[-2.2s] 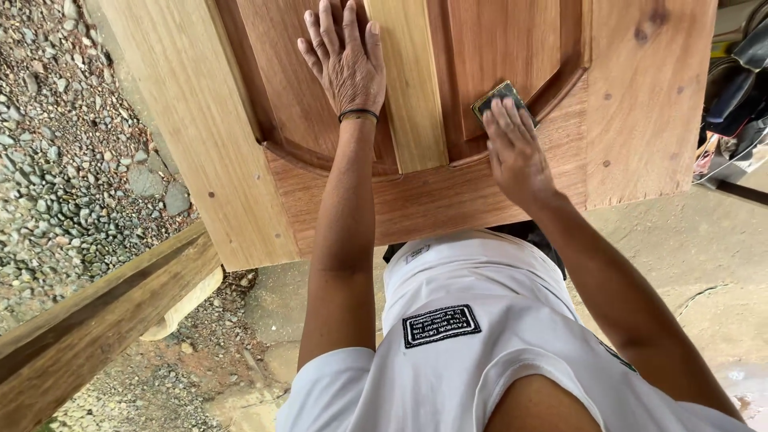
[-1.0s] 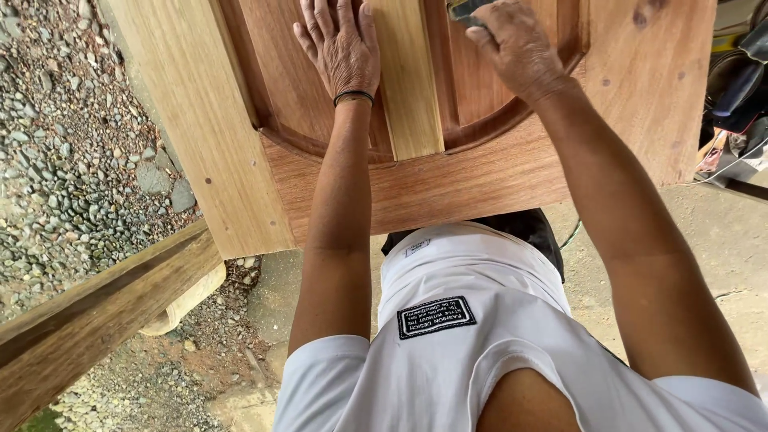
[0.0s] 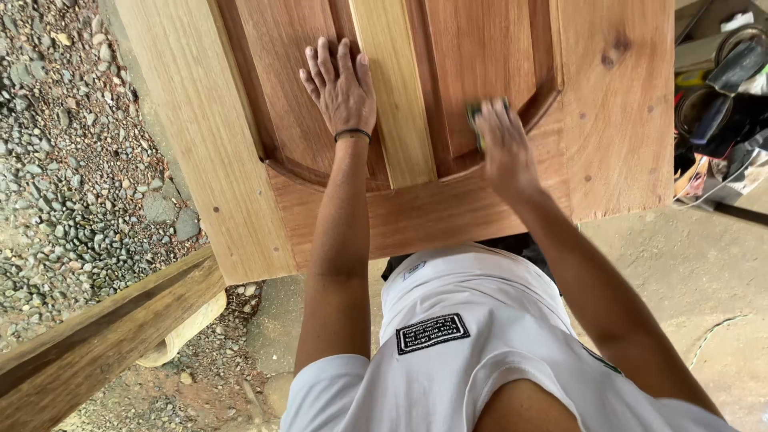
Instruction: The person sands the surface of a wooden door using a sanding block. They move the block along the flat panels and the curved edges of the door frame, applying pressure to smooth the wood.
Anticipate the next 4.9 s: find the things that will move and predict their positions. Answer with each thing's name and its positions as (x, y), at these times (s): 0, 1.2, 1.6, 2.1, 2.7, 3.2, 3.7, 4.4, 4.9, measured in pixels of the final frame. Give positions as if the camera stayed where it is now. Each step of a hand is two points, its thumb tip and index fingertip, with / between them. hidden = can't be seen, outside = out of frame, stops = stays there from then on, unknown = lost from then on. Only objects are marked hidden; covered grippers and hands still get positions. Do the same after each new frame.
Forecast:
dark folded sandpaper block: (485, 121) (501, 116) (509, 88) (517, 102) (514, 21) (515, 79) outside outside outside
right hand: (498, 139)/(484, 105) (506, 128)/(495, 111) (510, 101)/(500, 84) (519, 111)/(512, 97) (519, 39)/(510, 18) (522, 85)/(514, 64) outside outside (483, 1)/outside

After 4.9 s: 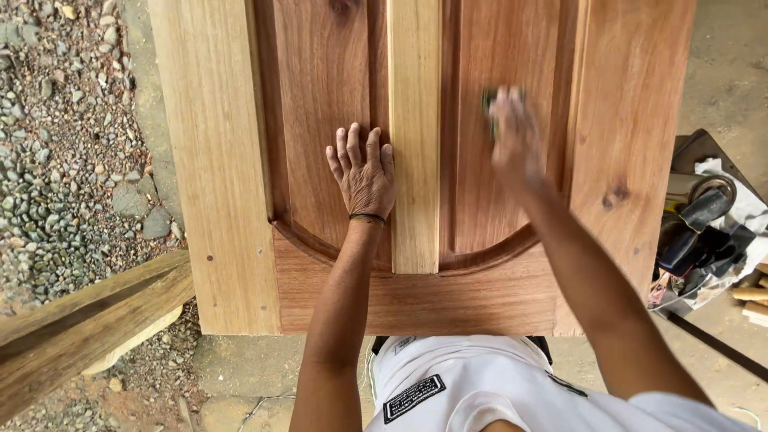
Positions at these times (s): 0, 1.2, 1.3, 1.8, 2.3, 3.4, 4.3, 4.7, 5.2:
dark folded sandpaper block: (494, 108) (480, 191) (473, 172) (461, 152) (516, 10) (521, 30) (523, 33) (520, 31) (501, 138)
left hand: (387, 148)/(377, 132) (391, 147)/(379, 131) (389, 147)/(377, 130) (384, 148)/(376, 131) (475, 134)/(480, 115) (490, 116)/(494, 103) (497, 121)/(491, 102) (492, 124)/(494, 110) (432, 106)/(434, 97)
right hand: (515, 130)/(500, 98) (487, 203)/(474, 176) (485, 188)/(469, 163) (477, 163)/(466, 137) (520, 24)/(501, 12) (531, 50)/(520, 19) (532, 51)/(520, 14) (530, 49)/(519, 17) (526, 145)/(510, 121)

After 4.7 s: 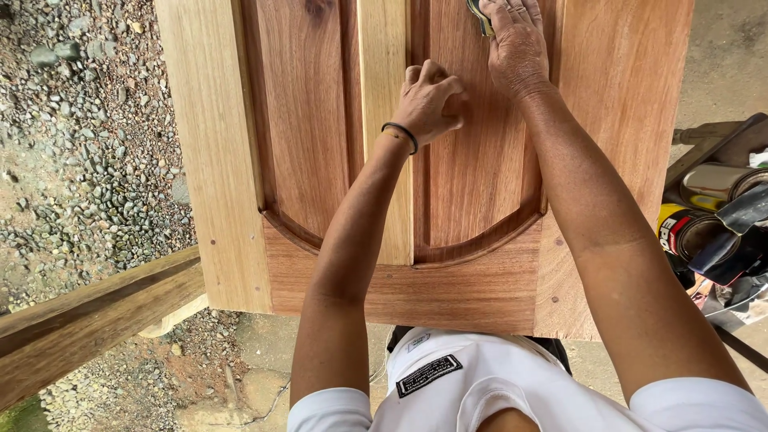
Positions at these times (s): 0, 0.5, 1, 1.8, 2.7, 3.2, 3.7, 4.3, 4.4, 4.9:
dark folded sandpaper block: (482, 16) (465, 128) (449, 129) (449, 138) (507, 155) (528, 149) outside (485, 39) outside (461, 84)
left hand: (460, 113)/(462, 99) (397, 97)/(398, 88) (387, 108)/(385, 98) (412, 131)/(390, 102) (518, 162)/(512, 126) (540, 154)/(539, 120) outside (508, 51)/(501, 15) (506, 12)/outside (474, 87)/(462, 56)
right hand: (496, 34)/(479, 1) (492, 134)/(473, 110) (463, 149)/(448, 127) (456, 154)/(447, 129) (588, 179)/(628, 151) (589, 193)/(630, 160) (598, 188)/(638, 154) (601, 194)/(637, 161) (600, 193)/(636, 160) (593, 194)/(634, 160)

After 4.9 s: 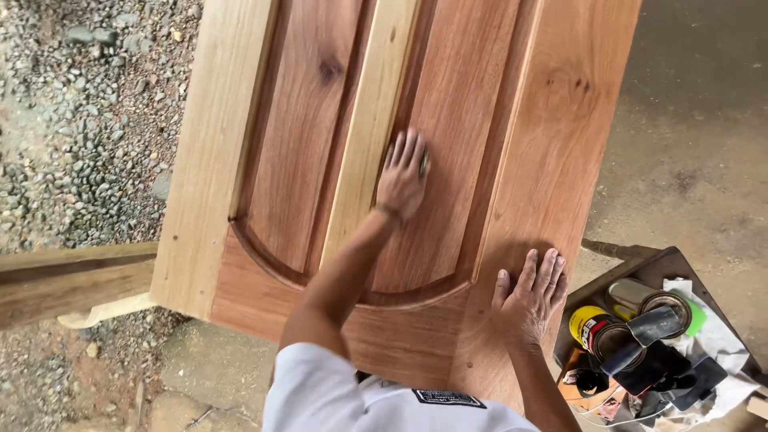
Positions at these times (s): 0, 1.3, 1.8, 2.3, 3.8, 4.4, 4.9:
dark folded sandpaper block: (420, 161) (430, 131) (443, 240) (479, 199) (464, 314) (476, 355) (526, 288)
left hand: (430, 165)/(424, 140) (438, 135)/(437, 108) (454, 247)/(459, 222) (504, 210)/(502, 184) (478, 324)/(493, 298) (490, 376)/(508, 350) (552, 314)/(557, 286)
right hand: (503, 274)/(535, 253) (510, 270)/(540, 250) (506, 269)/(538, 248) (514, 268)/(547, 247) (534, 284)/(540, 267) (575, 382)/(569, 369) (585, 374)/(576, 365)

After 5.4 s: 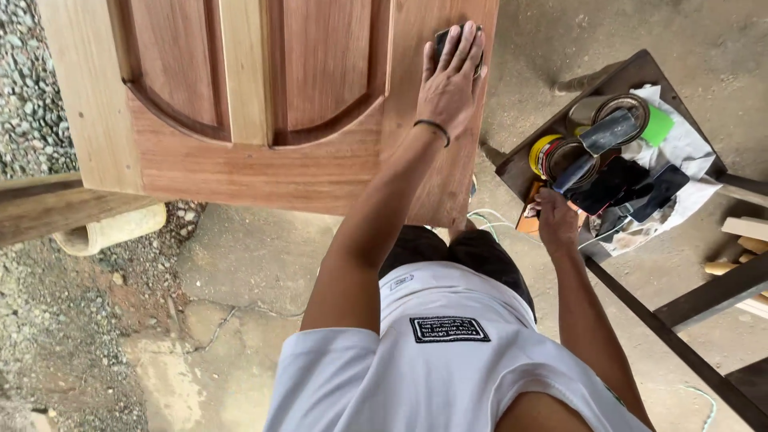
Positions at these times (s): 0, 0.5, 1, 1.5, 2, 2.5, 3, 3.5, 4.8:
dark folded sandpaper block: (454, 49) (443, 98) (427, 171) (432, 202) (383, 202) (376, 183) (356, 177) (125, 172) hidden
left hand: (484, 78)/(481, 45) (480, 122)/(479, 87) (462, 182)/(456, 153) (458, 216)/(461, 189) (406, 211)/(392, 188) (402, 186)/(382, 164) (375, 181)/(357, 159) (154, 161)/(129, 154) (115, 116)/(125, 119)
right hand: (543, 193)/(538, 194) (539, 200)/(533, 208) (514, 187)/(517, 195) (501, 188)/(509, 197) (509, 186)/(513, 192) (511, 181)/(513, 192) (524, 158)/(520, 169) (499, 113)/(509, 121) (487, 118)/(495, 139)

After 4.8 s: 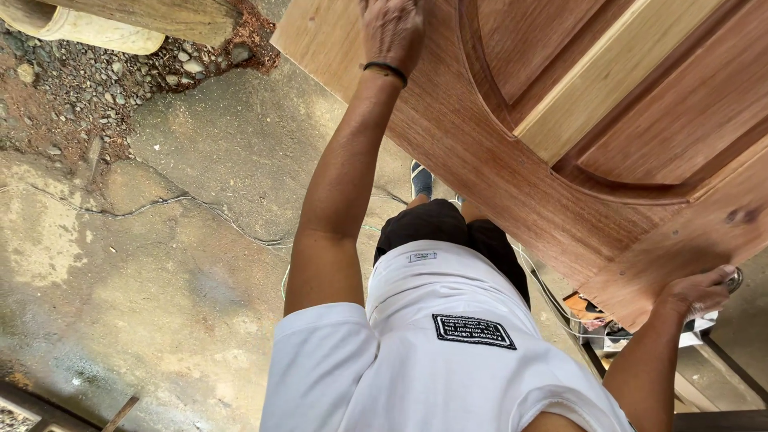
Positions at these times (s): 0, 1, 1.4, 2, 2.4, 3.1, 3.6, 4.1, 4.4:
dark folded sandpaper block: hidden (478, 138) (514, 99) (560, 89) (563, 96) (491, 25) outside (469, 16) (467, 26)
left hand: outside/(415, 9) (492, 133)/(491, 106) (454, 88)/(458, 62) (467, 91)/(484, 63) (450, 13)/outside (438, 53)/(453, 25) (433, 41)/(445, 12) (455, 3)/outside (452, 10)/outside
right hand: (734, 269)/(701, 275) (482, 141)/(477, 139) (501, 108)/(511, 94) (551, 95)/(558, 97) (552, 100)/(561, 102) (479, 39)/(488, 13) (458, 3)/outside (486, 22)/(476, 12) (478, 36)/(479, 17)

